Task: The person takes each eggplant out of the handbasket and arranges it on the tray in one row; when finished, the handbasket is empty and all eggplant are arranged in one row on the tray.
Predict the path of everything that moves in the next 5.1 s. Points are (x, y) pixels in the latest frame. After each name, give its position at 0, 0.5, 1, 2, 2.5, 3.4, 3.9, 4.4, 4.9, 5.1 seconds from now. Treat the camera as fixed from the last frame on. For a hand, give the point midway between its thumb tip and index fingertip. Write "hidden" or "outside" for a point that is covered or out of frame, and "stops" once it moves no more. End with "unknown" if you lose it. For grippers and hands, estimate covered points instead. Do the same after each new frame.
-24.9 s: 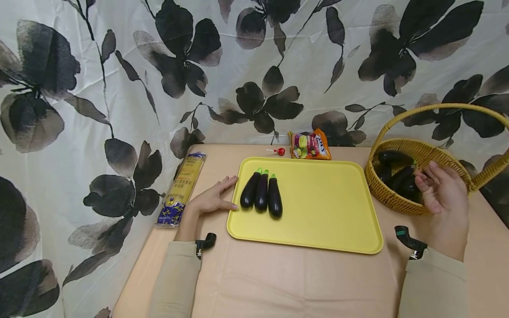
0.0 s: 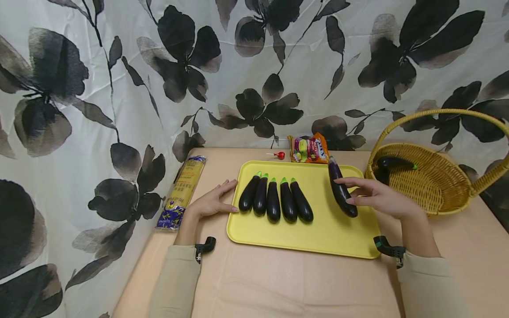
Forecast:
long eggplant with purple stem: (340, 189) (326, 193) (319, 196) (315, 201) stops
right hand: (342, 192) (326, 196) (318, 199) (315, 201) (315, 201) (314, 202) (321, 191) (357, 167) (384, 163) (388, 162)

